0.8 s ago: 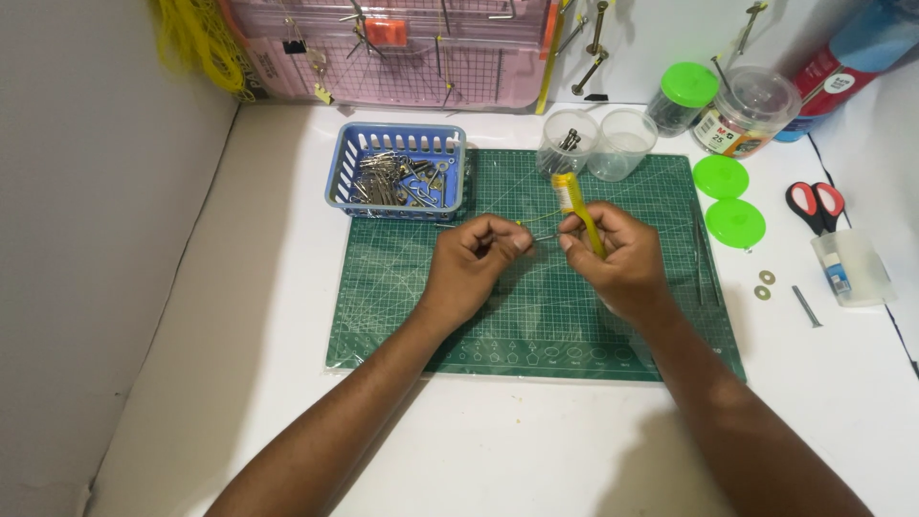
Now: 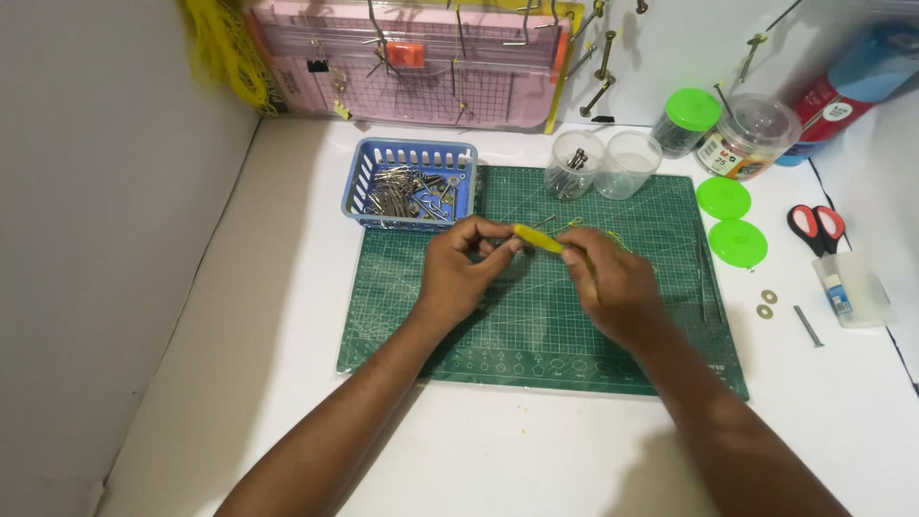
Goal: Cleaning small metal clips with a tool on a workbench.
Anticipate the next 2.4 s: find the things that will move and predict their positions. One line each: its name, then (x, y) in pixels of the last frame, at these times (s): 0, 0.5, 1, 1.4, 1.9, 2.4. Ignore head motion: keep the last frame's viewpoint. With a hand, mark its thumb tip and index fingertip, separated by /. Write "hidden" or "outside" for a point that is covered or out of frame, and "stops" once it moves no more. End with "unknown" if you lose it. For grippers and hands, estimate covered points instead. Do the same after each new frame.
yellow toothbrush: (554, 246) (578, 240) (570, 234) (575, 241) (560, 248) (565, 250)
left hand: (517, 249)/(514, 238) (508, 245)/(503, 235) (509, 260)/(505, 248) (515, 261)/(508, 252) (522, 269)/(511, 258) (521, 270)/(511, 260)

